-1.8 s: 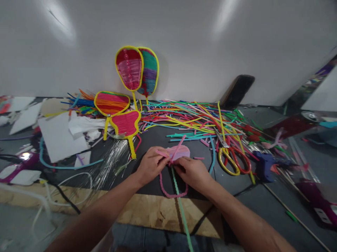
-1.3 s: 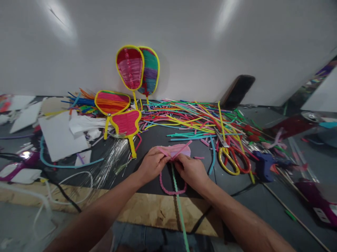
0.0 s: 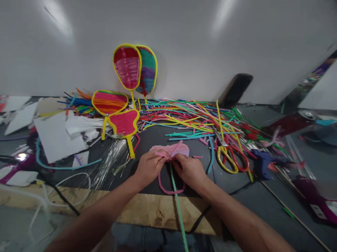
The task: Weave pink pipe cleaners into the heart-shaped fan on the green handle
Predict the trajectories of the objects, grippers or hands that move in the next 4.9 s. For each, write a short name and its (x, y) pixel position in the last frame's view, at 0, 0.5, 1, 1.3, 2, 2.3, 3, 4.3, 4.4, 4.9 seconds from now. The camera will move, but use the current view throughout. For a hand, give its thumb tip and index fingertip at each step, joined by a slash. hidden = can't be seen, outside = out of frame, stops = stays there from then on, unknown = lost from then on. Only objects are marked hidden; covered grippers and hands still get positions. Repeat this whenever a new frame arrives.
pink heart-shaped fan with green handle: (171, 163) (170, 162) (170, 161) (170, 160) (170, 156) stops
left hand: (167, 157)/(169, 157) (167, 157)/(169, 159) (166, 158)/(169, 158) (167, 158)/(170, 157) (168, 154)/(171, 154) (166, 151)/(167, 150) stops
right hand: (174, 160)/(174, 161) (174, 161)/(175, 162) (174, 162)/(171, 161) (174, 158)/(172, 158) (174, 155)/(171, 155) (178, 154)/(175, 156) (179, 154)/(175, 154) (174, 158)/(173, 155) (174, 157)/(173, 154) (173, 157)/(169, 151)

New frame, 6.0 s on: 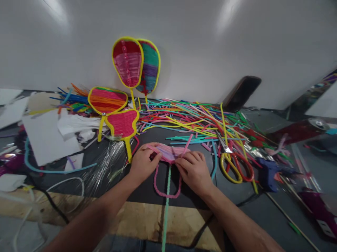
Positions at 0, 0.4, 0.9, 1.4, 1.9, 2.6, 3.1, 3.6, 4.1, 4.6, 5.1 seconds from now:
pink heart-shaped fan with green handle: (170, 162) (170, 160) (165, 155) (161, 151) (178, 152) (178, 150) (178, 151) (175, 154) (175, 151) (175, 153) (170, 154)
pink pipe cleaner: (171, 160) (171, 159) (166, 153) (161, 149) (178, 151) (178, 149) (178, 151) (175, 155) (175, 151) (175, 153) (170, 155)
left hand: (160, 153)/(160, 151) (158, 152)/(159, 150) (155, 146)/(152, 142) (150, 142)/(145, 138) (163, 145)/(157, 143) (154, 143)/(149, 143) (154, 145)/(149, 143) (154, 148)/(151, 143) (150, 142)/(152, 141) (172, 166)/(172, 150) (170, 154)/(168, 157)
right hand: (177, 163)/(175, 163) (180, 162)/(177, 161) (180, 158)/(178, 159) (183, 157)/(182, 158) (201, 155)/(204, 158) (200, 152)/(202, 153) (198, 152)/(201, 154) (197, 154)/(201, 156) (197, 154)/(200, 155) (197, 154)/(199, 155) (192, 157)/(194, 158)

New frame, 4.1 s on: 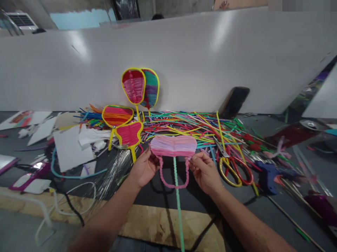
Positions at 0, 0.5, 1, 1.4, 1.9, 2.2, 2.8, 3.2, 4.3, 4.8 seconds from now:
pink heart-shaped fan with green handle: (174, 155) (174, 156) (170, 158) (168, 159) (167, 159) (159, 154) (167, 160) (166, 158) (170, 162) (169, 161)
pink pipe cleaner: (174, 155) (173, 156) (170, 159) (168, 161) (168, 161) (160, 154) (169, 162) (168, 160) (170, 164) (169, 164)
left hand: (153, 148)/(154, 147) (170, 167)/(170, 154) (169, 158)/(168, 161) (167, 157)/(167, 161) (168, 158)/(166, 162) (161, 152)/(159, 156) (169, 161)/(168, 167) (167, 159)/(166, 165) (171, 163)/(170, 165) (171, 162)/(170, 160)
right hand: (193, 156)/(196, 158) (192, 157)/(195, 158) (188, 160)/(191, 161) (187, 162)/(189, 164) (187, 162)/(189, 162) (194, 156)/(200, 145) (192, 156)/(191, 163) (187, 159)/(185, 161) (190, 162)/(186, 166) (186, 164)/(183, 163)

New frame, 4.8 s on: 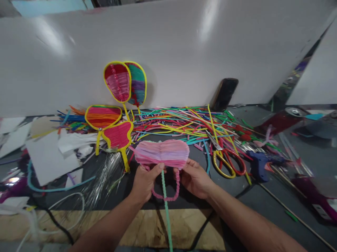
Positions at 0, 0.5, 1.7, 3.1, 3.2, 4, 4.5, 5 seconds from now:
pink heart-shaped fan with green handle: (162, 162) (159, 161) (160, 161) (163, 163) (169, 166) (170, 167) (172, 166) (176, 162)
pink pipe cleaner: (162, 165) (160, 163) (161, 163) (164, 164) (168, 168) (168, 168) (170, 167) (174, 161)
left hand: (164, 163)/(163, 161) (161, 162)/(160, 164) (163, 162)/(164, 162) (163, 163)/(165, 159) (168, 167)/(170, 160) (159, 164)/(151, 146) (155, 159)/(153, 150) (154, 157)/(151, 157)
right hand: (180, 163)/(177, 162) (176, 166)/(172, 166) (178, 161)/(177, 167) (177, 164)/(174, 168) (173, 169)/(173, 170) (172, 168)/(173, 167) (173, 168)/(174, 167) (179, 162)/(179, 161)

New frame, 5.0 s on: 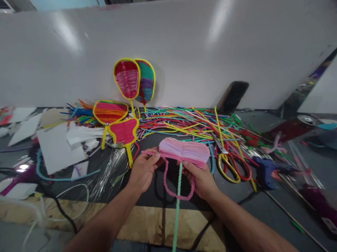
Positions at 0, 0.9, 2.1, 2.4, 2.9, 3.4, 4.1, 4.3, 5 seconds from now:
pink pipe cleaner: (179, 160) (180, 161) (179, 162) (179, 162) (177, 163) (178, 164) (177, 165) stops
left hand: (160, 154)/(157, 155) (161, 155)/(157, 153) (163, 155)/(162, 153) (162, 154)/(161, 154) (164, 156)/(162, 157) (164, 156)/(163, 161) (164, 157)/(166, 161) (162, 154)/(166, 159) (164, 156)/(167, 152)
right hand: (184, 161)/(185, 160) (184, 162)/(183, 162) (184, 163)/(184, 162) (183, 164)/(184, 162) (182, 164)/(182, 165) (182, 165)/(181, 162) (182, 164)/(183, 167) (183, 165)/(184, 169) (180, 166)/(183, 171)

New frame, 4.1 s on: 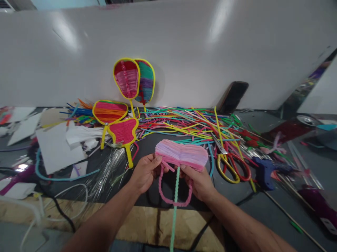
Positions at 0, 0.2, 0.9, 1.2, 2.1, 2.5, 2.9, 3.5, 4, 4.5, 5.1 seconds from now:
pink heart-shaped fan with green handle: (180, 164) (180, 164) (178, 166) (177, 166) (174, 165) (168, 163) (164, 161) (160, 158) (167, 163) (161, 159) (162, 157)
left hand: (164, 157)/(165, 161) (161, 154)/(165, 159) (163, 156)/(167, 152) (163, 156)/(165, 151) (168, 163)/(169, 151) (171, 164)/(174, 161) (167, 160)/(166, 159) (163, 157)/(163, 157) (170, 163)/(169, 153) (163, 159)/(164, 154) (162, 156)/(166, 159)
right hand: (181, 164)/(182, 168) (182, 165)/(183, 170) (179, 167)/(182, 171) (179, 168)/(180, 169) (180, 165)/(177, 164) (182, 164)/(176, 165) (185, 159)/(180, 166) (183, 163)/(182, 159) (177, 168)/(175, 167) (182, 165)/(180, 163) (185, 160)/(184, 159)

